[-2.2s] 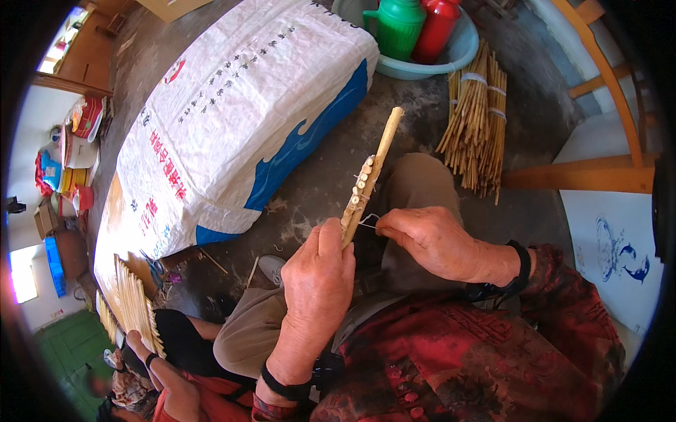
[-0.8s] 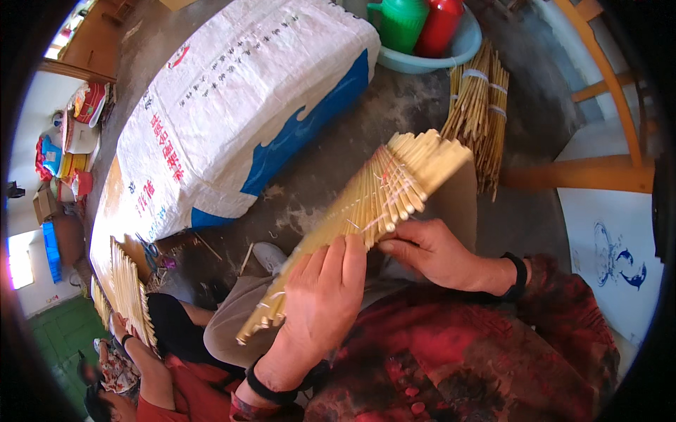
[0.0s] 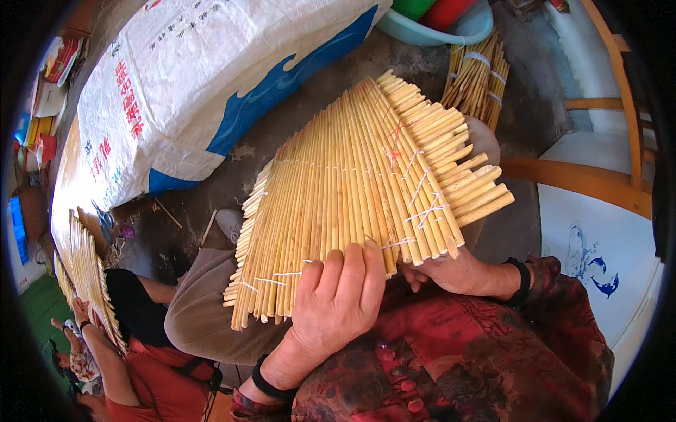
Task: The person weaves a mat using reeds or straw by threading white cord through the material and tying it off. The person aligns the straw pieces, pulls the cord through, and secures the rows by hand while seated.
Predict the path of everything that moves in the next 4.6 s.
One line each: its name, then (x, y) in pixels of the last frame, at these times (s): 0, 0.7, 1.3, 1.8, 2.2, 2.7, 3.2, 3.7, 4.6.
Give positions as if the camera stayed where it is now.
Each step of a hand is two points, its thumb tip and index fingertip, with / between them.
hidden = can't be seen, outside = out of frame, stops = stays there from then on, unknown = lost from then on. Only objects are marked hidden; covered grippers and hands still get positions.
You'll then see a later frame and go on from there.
woven straw mat: (343, 195) (347, 165) (284, 224) (245, 261) (227, 260) (238, 258) stops
white cord: hidden hidden hidden hidden hidden (257, 251) (257, 249) (276, 274) (249, 275)
metal needle: hidden hidden hidden (266, 242) (253, 209) (230, 136) hidden hidden hidden
left hand: (367, 272)/(369, 248) (365, 235)/(371, 213) (276, 267)/(279, 258) (264, 287)/(264, 277) (268, 297)/(267, 288) (260, 299)/(263, 289) (264, 303)/(263, 291) (266, 310)/(261, 299) (274, 322)/(274, 310)
right hand: (400, 258)/(397, 257) (394, 215)/(382, 208) (436, 273)/(416, 254) (275, 261)/(283, 260) (267, 268)/(283, 268) (222, 93)/(217, 135) (264, 265)/(261, 262) (278, 271)/(281, 264) (220, 245)/(223, 254)

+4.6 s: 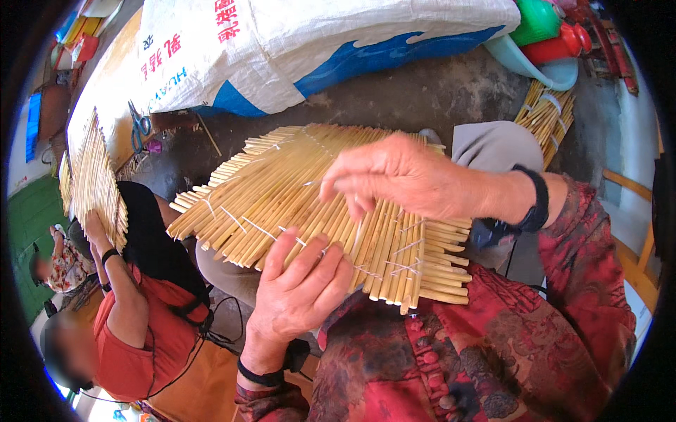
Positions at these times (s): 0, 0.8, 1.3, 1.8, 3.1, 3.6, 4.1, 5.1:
woven straw mat: (317, 206) (327, 202) (327, 204) (329, 204) (322, 200) (309, 192) (321, 174) (315, 172)
white cord: (357, 227) (360, 193) (359, 195) (359, 192) (359, 197) hidden hidden hidden
left hand: (336, 283)/(344, 270) (305, 270)/(307, 271) (306, 271)/(307, 272) (306, 270)/(310, 271) (314, 269)/(319, 265) (321, 183)/(305, 171) (335, 151)/(323, 128) (326, 146)/(318, 101)
right hand: (339, 185)/(325, 196) (371, 257)/(365, 253) (381, 253)/(379, 249) (382, 252)/(369, 254) (399, 241)/(389, 243) (391, 158)/(376, 159) (409, 120)/(392, 124) (410, 122)/(384, 123)

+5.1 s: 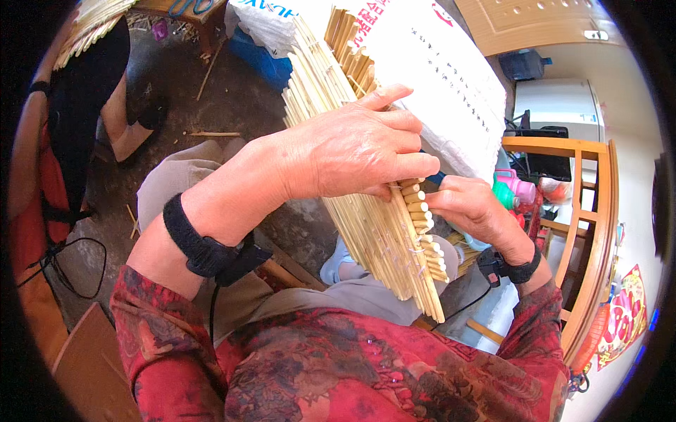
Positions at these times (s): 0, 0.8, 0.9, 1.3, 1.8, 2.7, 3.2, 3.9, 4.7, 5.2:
woven straw mat: (364, 198) (357, 203) (357, 205) (354, 207) (367, 194) (372, 196) (385, 197) (403, 209) (411, 215) (417, 190)
white cord: hidden hidden hidden hidden hidden hidden hidden hidden (422, 266) (461, 242)
metal needle: hidden hidden hidden hidden hidden hidden (415, 210) hidden hidden (452, 246)
left hand: (383, 188)/(428, 167) (388, 185)/(412, 176) (389, 185)/(411, 176) (392, 186)/(413, 176) (397, 182)/(447, 157) (395, 195)/(421, 168) (407, 196)/(421, 163) (406, 192)/(409, 176) (401, 217)/(407, 211) (422, 184)/(429, 168)
right hand: (432, 213)/(422, 203) (433, 217)/(421, 209) (433, 217)/(420, 209) (426, 219)/(416, 212) (436, 206)/(436, 200) (421, 206)/(417, 190) (475, 275)/(476, 269) (415, 199)/(400, 211) (422, 318)/(443, 297) (444, 262)/(434, 257)

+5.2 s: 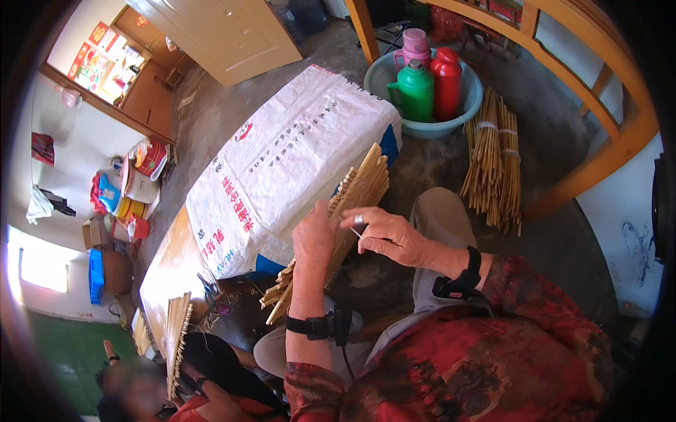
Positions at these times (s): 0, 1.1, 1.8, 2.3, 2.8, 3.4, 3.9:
white cord: (358, 219) (411, 207) (394, 146) (344, 188) (337, 191) (336, 191) hidden
metal needle: (356, 232) hidden (467, 98) (321, 215) (313, 216) (312, 216) (328, 216)
left hand: (334, 218)/(324, 210) (316, 229)/(302, 219) (316, 228)/(309, 220) (312, 230)/(305, 223) (304, 232)/(300, 225) (305, 232)/(301, 224) (317, 241)/(307, 230)
right hand: (360, 247)/(363, 248) (488, 205)/(483, 207) (467, 98)/(463, 85) (328, 221)/(325, 214) (322, 223)/(315, 215) (322, 222)/(314, 217) (337, 225)/(331, 220)

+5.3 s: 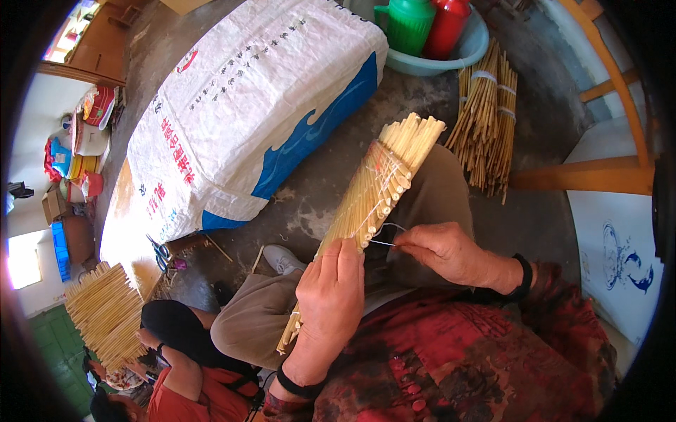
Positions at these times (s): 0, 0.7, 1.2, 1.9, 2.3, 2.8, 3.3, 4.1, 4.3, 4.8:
woven straw mat: (357, 216) (356, 212) (358, 208) (361, 207) (362, 206) (359, 206) (359, 204) (352, 202) stops
white cord: (390, 224) (403, 232) hidden hidden hidden hidden (380, 220) (369, 219) (368, 217) hidden
metal needle: (381, 243) (385, 255) hidden hidden hidden (366, 223) (376, 229) (366, 226) (365, 224) hidden
left hand: (357, 258)/(349, 240) (354, 269)/(348, 250) (357, 266)/(355, 245) (361, 252)/(355, 231) (352, 239)/(342, 225) (351, 237)/(341, 222) (358, 245)/(349, 229) (348, 239)/(341, 228) (348, 238)/(342, 226) (361, 253)/(352, 225)
right hand: (404, 254)/(397, 243) (403, 269)/(396, 256) (390, 258)/(383, 242) (390, 242)/(379, 228) (378, 235)/(367, 220) (379, 235)/(368, 221) (396, 241)/(389, 233) (382, 239)/(381, 231) (382, 237)/(378, 228) (380, 228)/(375, 216)

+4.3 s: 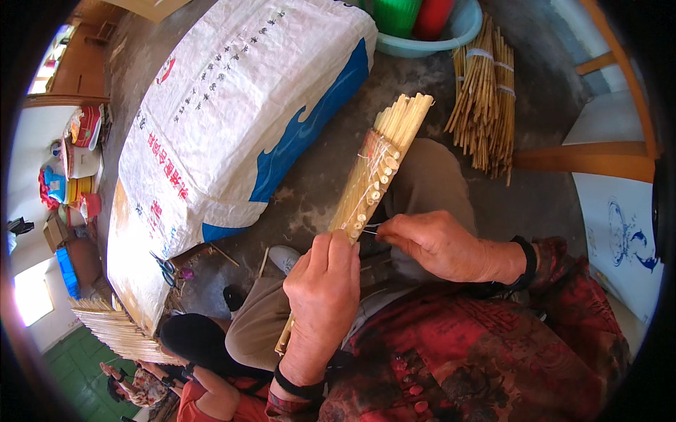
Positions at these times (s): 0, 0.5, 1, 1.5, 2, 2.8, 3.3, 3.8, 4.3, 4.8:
woven straw mat: (354, 209) (354, 212) (371, 225) (367, 213) (372, 221) (389, 213) (386, 211) (367, 214) (375, 218) (375, 209)
white cord: (372, 225) hidden hidden hidden hidden hidden hidden hidden hidden (417, 233)
left hand: (353, 249)/(345, 240) (368, 262)/(356, 236) (397, 303)/(397, 269) (395, 271)/(384, 250) (409, 278)/(404, 253) (427, 305)/(420, 246) (424, 306)/(416, 242) (391, 271)/(386, 252) (395, 265)/(393, 266) (370, 251)/(368, 251)
right hand: (388, 245)/(384, 236) (386, 236)/(379, 224) (441, 239)/(443, 237) (421, 228)/(421, 224) (436, 241)/(431, 241) (458, 247)/(452, 243) (453, 249)/(445, 240) (420, 246)/(415, 247) (413, 245)/(405, 241) (410, 213)/(392, 213)

